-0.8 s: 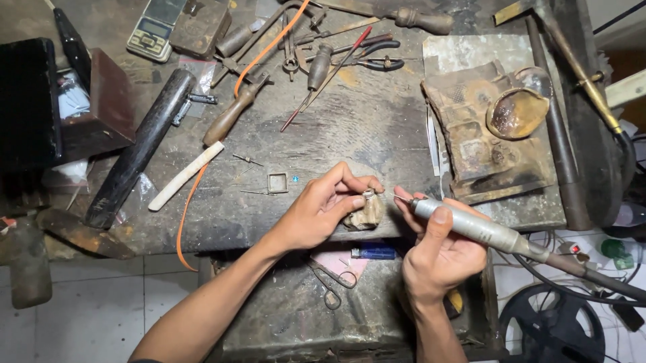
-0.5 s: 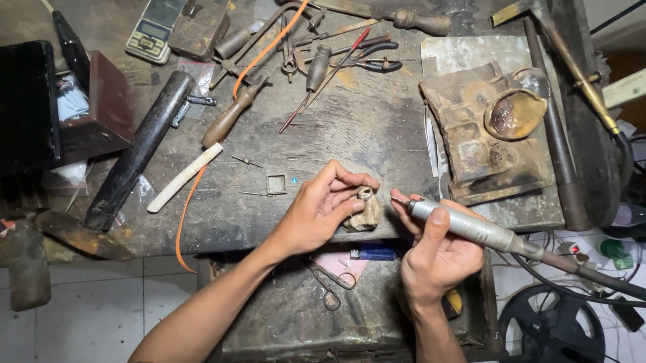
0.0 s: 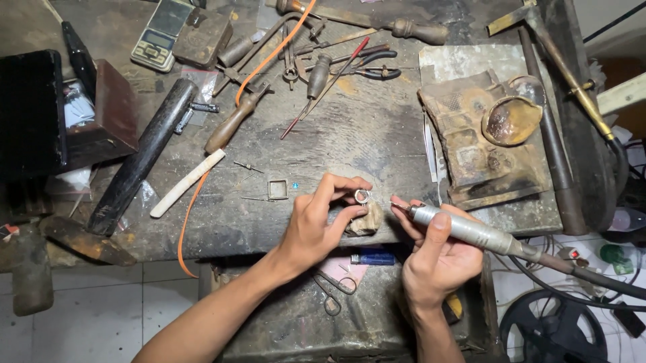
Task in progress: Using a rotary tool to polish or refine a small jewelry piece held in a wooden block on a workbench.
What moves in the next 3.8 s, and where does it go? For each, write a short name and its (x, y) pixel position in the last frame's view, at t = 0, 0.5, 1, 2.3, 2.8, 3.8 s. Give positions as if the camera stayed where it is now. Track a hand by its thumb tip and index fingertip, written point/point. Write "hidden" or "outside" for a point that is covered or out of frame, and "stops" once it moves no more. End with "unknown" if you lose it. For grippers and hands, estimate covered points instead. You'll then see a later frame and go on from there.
silver rotary tool handpiece: (464, 230) (462, 227) (454, 225) (460, 230) (468, 236) (440, 246)
small silver ring: (361, 196) (363, 198) (367, 200) (350, 201) (325, 210) (325, 210)
white stick: (188, 183) (188, 183) (188, 183) (188, 183) (188, 183) (327, 246)
left hand: (366, 208)/(357, 187) (364, 209)/(358, 191) (363, 200)/(367, 196) (350, 213)/(351, 189) (325, 265)/(316, 265) (337, 248)/(334, 227)
right hand: (441, 212)/(438, 208) (438, 213)/(450, 205) (434, 213)/(449, 204) (444, 219)/(457, 211) (450, 225)/(461, 217) (421, 237)/(428, 228)

